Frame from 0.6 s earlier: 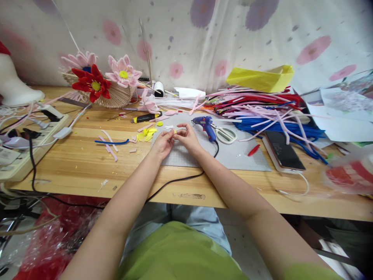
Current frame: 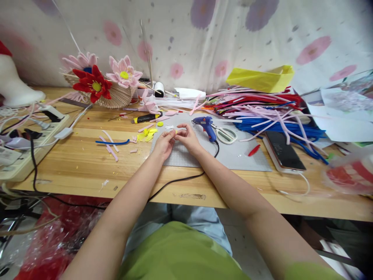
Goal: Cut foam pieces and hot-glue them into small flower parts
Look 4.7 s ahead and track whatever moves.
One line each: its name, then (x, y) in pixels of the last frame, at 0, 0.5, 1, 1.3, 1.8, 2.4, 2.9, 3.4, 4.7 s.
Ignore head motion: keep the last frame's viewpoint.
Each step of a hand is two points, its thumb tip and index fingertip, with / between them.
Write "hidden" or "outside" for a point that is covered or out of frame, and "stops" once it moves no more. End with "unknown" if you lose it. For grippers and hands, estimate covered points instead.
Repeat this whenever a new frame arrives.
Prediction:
left hand: (176, 129)/(170, 135) (179, 128)/(175, 128) (181, 131)/(176, 130) (181, 131)/(175, 131) (178, 132)/(170, 133) (178, 133)/(170, 134) (180, 131)/(174, 131) stops
right hand: (173, 136)/(178, 128) (178, 132)/(183, 125) (180, 129)/(186, 125) (180, 130)/(186, 124) (175, 135)/(180, 127) (175, 136)/(180, 128) (175, 135)/(180, 128) stops

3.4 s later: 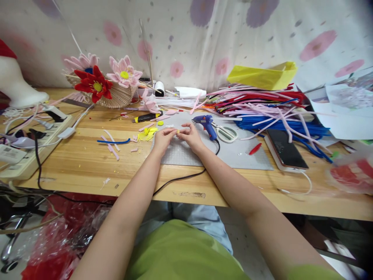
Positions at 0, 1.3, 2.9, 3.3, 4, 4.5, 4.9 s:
blue hot glue gun: (206, 122) (206, 122) (204, 121) (195, 124) (191, 130) stops
left hand: (179, 131)/(178, 130) (178, 130)/(176, 131) (175, 132)/(173, 132) (173, 131)/(172, 131) (170, 132)/(169, 132) stops
right hand: (177, 134)/(183, 127) (177, 134)/(184, 127) (198, 127)/(202, 126) (191, 132)/(191, 130) (187, 137)/(189, 136) stops

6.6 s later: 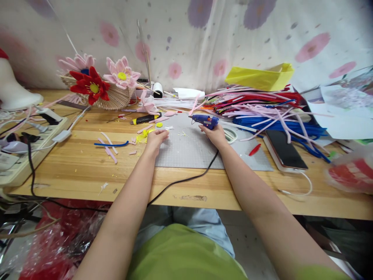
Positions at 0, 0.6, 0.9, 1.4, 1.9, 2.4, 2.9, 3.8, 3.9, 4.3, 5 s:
small yellow and white foam piece: (168, 132) (171, 132) (174, 134) (177, 134) (179, 135) (186, 133) (185, 133) (186, 133) (185, 133) (182, 133) (179, 137)
left hand: (170, 132)/(167, 132) (171, 132)/(167, 132) (174, 134)/(170, 134) (178, 135)/(175, 133) (177, 132)/(173, 132) (176, 129)/(173, 132) (174, 129)/(173, 130) (181, 137)/(176, 124) (174, 130)/(172, 124) (161, 126)/(157, 119) (167, 125)/(163, 116)
right hand: (199, 126)/(202, 130) (199, 138)/(208, 135) (174, 137)/(175, 136) (176, 136)/(178, 137) (179, 135)/(180, 135) (187, 131)/(188, 133) (186, 133)/(187, 134) (188, 132)/(188, 134) (188, 132)/(188, 134) (188, 136)/(181, 131) (181, 139)/(179, 130)

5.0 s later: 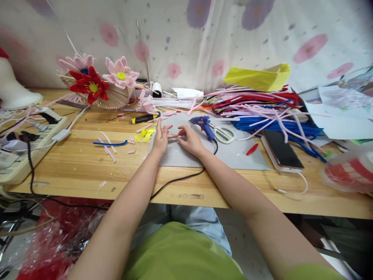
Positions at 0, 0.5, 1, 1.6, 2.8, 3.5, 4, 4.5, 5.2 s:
left hand: (166, 124)/(161, 115) (168, 125)/(163, 116) (173, 130)/(169, 119) (180, 138)/(175, 133) (172, 138)/(174, 132) (165, 127)/(164, 122) (168, 138)/(173, 132) (152, 122)/(149, 134) (144, 124)/(145, 124)
right hand: (179, 139)/(177, 129) (181, 139)/(179, 129) (180, 137)/(178, 130) (179, 135)/(180, 135) (199, 123)/(196, 121) (217, 138)/(221, 141) (218, 126)/(218, 129) (208, 137)/(213, 142) (174, 137)/(170, 132)

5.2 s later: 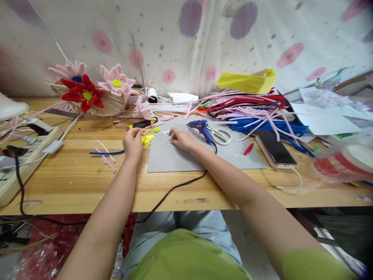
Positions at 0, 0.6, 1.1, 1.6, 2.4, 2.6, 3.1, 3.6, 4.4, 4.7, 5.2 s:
small white foam strip: (165, 133) (166, 132) (167, 131) (166, 133) (164, 138) (167, 135) (165, 135) (163, 136) (165, 138) (162, 139) (162, 140)
left hand: (143, 130)/(143, 130) (168, 141)/(168, 134) (165, 141)/(164, 132) (162, 142)/(157, 128) (153, 140)/(148, 132) (158, 137)/(156, 132) (166, 134)/(166, 134) (163, 138)/(165, 139) (164, 139)/(163, 140) (162, 140)/(161, 141) (161, 141)/(161, 141)
right hand: (173, 142)/(169, 137) (168, 131)/(165, 126) (168, 130)/(167, 125) (169, 133)/(171, 129) (163, 139)/(167, 134) (166, 135)/(171, 132) (165, 138)/(170, 136) (161, 135)/(169, 129) (169, 133)/(175, 130) (201, 146)/(208, 147) (199, 129)/(201, 130)

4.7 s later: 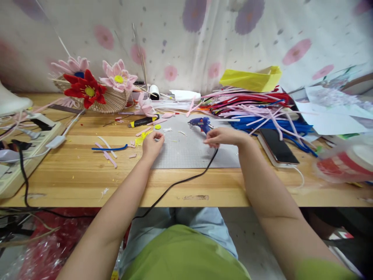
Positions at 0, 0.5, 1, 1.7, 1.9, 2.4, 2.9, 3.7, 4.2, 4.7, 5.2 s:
blue hot glue gun: (202, 124) (204, 121) (191, 132) (184, 135) (184, 135) (185, 134) (184, 135) (208, 121) stops
small white foam strip: (164, 136) (163, 137) (164, 138) (164, 138) (165, 138) (164, 138) (164, 137) (159, 134) (142, 127) stops
small yellow foam petal: hidden hidden hidden hidden hidden hidden hidden hidden (152, 134) (151, 136) (161, 134)
left hand: (163, 137)/(163, 138) (163, 138)/(163, 138) (164, 139)/(163, 139) (163, 139)/(163, 139) (164, 139)/(163, 139) (164, 139)/(164, 139) (164, 139)/(164, 139) (158, 135)/(158, 134) (142, 127)/(141, 127) (142, 127)/(141, 128) (146, 127)/(144, 128)
right hand: (203, 144)/(210, 144) (201, 127)/(203, 128) (186, 137)/(187, 137) (180, 142)/(180, 139) (181, 141)/(181, 138) (181, 140)/(182, 137) (180, 142)/(181, 139) (201, 124)/(204, 127) (205, 140)/(212, 137) (151, 141)/(150, 133) (164, 135)/(162, 130)

